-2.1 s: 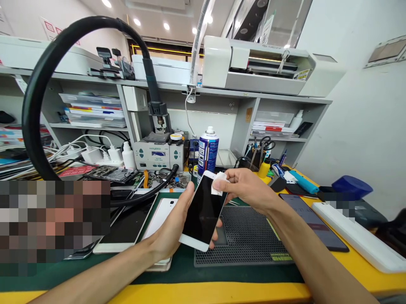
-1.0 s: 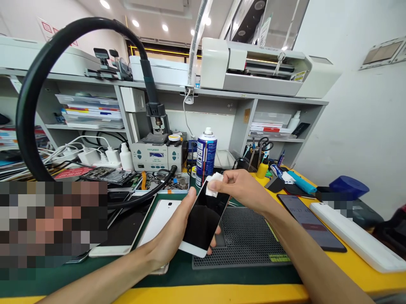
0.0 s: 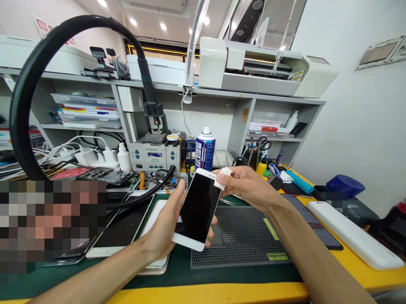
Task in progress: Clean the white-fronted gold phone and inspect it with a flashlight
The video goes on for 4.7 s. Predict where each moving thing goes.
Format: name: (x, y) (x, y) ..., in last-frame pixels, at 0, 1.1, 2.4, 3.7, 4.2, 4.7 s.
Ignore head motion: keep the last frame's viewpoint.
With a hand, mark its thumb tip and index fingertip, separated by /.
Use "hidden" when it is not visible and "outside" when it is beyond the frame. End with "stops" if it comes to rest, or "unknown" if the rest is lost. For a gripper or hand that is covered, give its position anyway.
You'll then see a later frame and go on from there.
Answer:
white-fronted gold phone: (197, 209) (183, 189) (197, 205) (201, 213) (193, 192) (188, 188)
small white cleaning wipe: (222, 178) (189, 219) (193, 195) (205, 176) (181, 214) (177, 221)
left hand: (188, 181)/(217, 205) (174, 172)/(199, 177) (187, 182)/(214, 201) (187, 183)/(219, 205) (172, 172)/(206, 177) (177, 173)/(198, 170)
right hand: (217, 177)/(208, 181) (184, 225)/(199, 213) (187, 198)/(196, 196) (199, 175)/(204, 183) (174, 217)/(189, 187) (172, 230)/(191, 184)

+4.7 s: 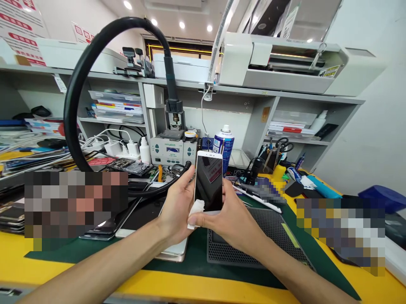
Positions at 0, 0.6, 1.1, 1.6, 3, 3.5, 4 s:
white-fronted gold phone: (208, 183) (204, 186) (207, 187) (214, 198) (220, 212) (217, 207) (217, 205)
small white cleaning wipe: (196, 214) (214, 212) (219, 198) (238, 173) (223, 179) (231, 179) (242, 183)
left hand: (198, 167)/(218, 167) (195, 168)/(217, 171) (199, 170)/(216, 169) (206, 176)/(232, 195) (211, 180)/(234, 211) (208, 176)/(234, 201) (206, 175)/(233, 202)
right hand: (193, 221)/(209, 180) (211, 218)/(219, 203) (216, 198)/(213, 179) (233, 169)/(229, 173) (216, 183)/(236, 191) (225, 177)/(227, 190) (237, 183)/(234, 191)

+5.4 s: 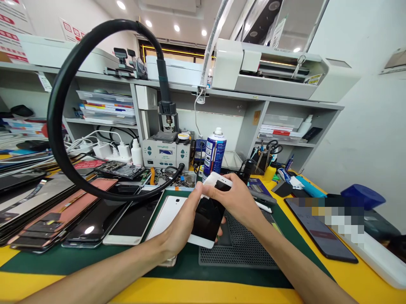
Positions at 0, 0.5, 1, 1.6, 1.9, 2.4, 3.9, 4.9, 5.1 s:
white-fronted gold phone: (209, 211) (209, 208) (208, 205) (204, 203) (206, 202) (208, 204) (204, 201) (208, 200) (207, 198)
small white cleaning wipe: (207, 184) (206, 191) (225, 195) (221, 199) (214, 197) (202, 194) (218, 206) (198, 205) (198, 205)
left hand: (201, 184)/(224, 216) (199, 180)/(225, 202) (198, 178)/(226, 204) (192, 175)/(223, 200) (195, 177)/(223, 195) (200, 181)/(226, 192) (192, 172)/(218, 187) (193, 174)/(224, 187) (193, 173)/(223, 186)
right hand: (202, 187)/(218, 183) (201, 193)/(211, 190) (220, 199)/(219, 197) (215, 205)/(214, 193) (208, 201)/(211, 191) (195, 200)/(205, 186) (211, 212)/(210, 201) (193, 209)/(207, 184) (194, 209)/(206, 183)

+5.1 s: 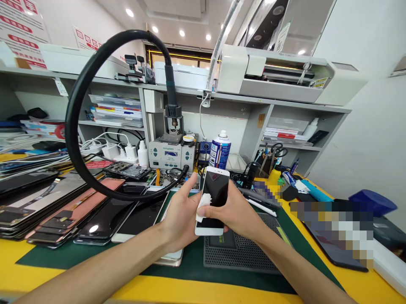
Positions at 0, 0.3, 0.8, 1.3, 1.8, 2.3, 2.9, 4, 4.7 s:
white-fronted gold phone: (213, 200) (211, 201) (210, 204) (209, 202) (212, 201) (208, 198) (209, 199) (205, 194) (205, 194)
small white cleaning wipe: (203, 207) (218, 207) (226, 213) (215, 213) (201, 208) (207, 211) (222, 218) (194, 221) (222, 214)
left hand: (199, 175)/(228, 189) (199, 175)/(225, 188) (205, 178)/(228, 193) (205, 178)/(227, 192) (205, 180)/(226, 188) (202, 176)/(226, 187) (202, 177)/(225, 186) (198, 173)/(222, 180) (197, 173)/(218, 179)
right hand: (200, 211)/(211, 185) (212, 211)/(213, 195) (219, 220)/(211, 197) (210, 219)/(209, 193) (195, 214)/(209, 184) (202, 216)/(207, 187) (220, 225)/(212, 199) (191, 229)/(204, 179) (216, 223)/(210, 203)

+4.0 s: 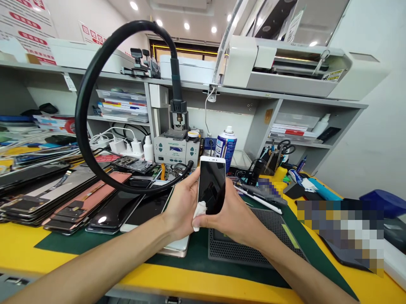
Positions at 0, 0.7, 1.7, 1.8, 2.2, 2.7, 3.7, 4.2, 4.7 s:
white-fronted gold phone: (211, 189) (210, 189) (210, 188) (210, 188) (213, 188) (218, 191) (221, 194) (224, 191) (223, 195)
small white cleaning wipe: (199, 215) (227, 208) (202, 215) (201, 215) (203, 208) (211, 197) (235, 181) (235, 179) (244, 170)
left hand: (204, 168)/(227, 175) (202, 168)/(223, 174) (201, 167)/(224, 171) (202, 167)/(224, 170) (201, 169)/(225, 169) (203, 173)/(223, 172) (221, 198)/(227, 177) (221, 197)/(228, 177) (228, 190)/(232, 186)
right hand: (196, 222)/(209, 174) (222, 217)/(216, 198) (197, 223)/(207, 181) (196, 222)/(207, 180) (197, 211)/(207, 183) (204, 200)/(214, 177) (236, 174)/(227, 179) (240, 166)/(232, 180) (252, 161)/(241, 192)

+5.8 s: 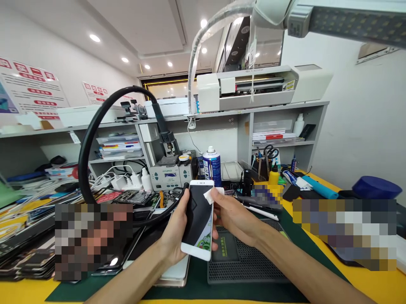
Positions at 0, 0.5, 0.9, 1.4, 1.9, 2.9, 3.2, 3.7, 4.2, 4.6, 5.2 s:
white-fronted gold phone: (199, 219) (194, 210) (188, 202) (188, 202) (189, 202) (189, 206) (186, 200) (196, 190) (195, 206) (207, 222) (201, 211)
small white cleaning wipe: (213, 195) (206, 204) (201, 213) (202, 218) (201, 218) (193, 227) (197, 224) (206, 209) (204, 208) (214, 197) (233, 181)
left hand: (192, 191)/(217, 214) (186, 188)/(205, 192) (178, 183)/(197, 187) (178, 186)/(198, 188) (182, 188)/(202, 193) (180, 189)/(197, 199) (186, 186)/(188, 185) (177, 182)/(191, 180) (184, 188)/(203, 190) (201, 199)/(223, 220) (207, 204)/(213, 205)
right hand: (214, 188)/(208, 211) (204, 199)/(197, 214) (199, 207)/(195, 228) (197, 212)/(196, 238) (195, 216)/(190, 239) (187, 229)/(202, 209) (189, 225)/(193, 210) (200, 203)/(197, 212) (200, 208)/(212, 211) (208, 197)/(214, 196) (229, 177)/(227, 185)

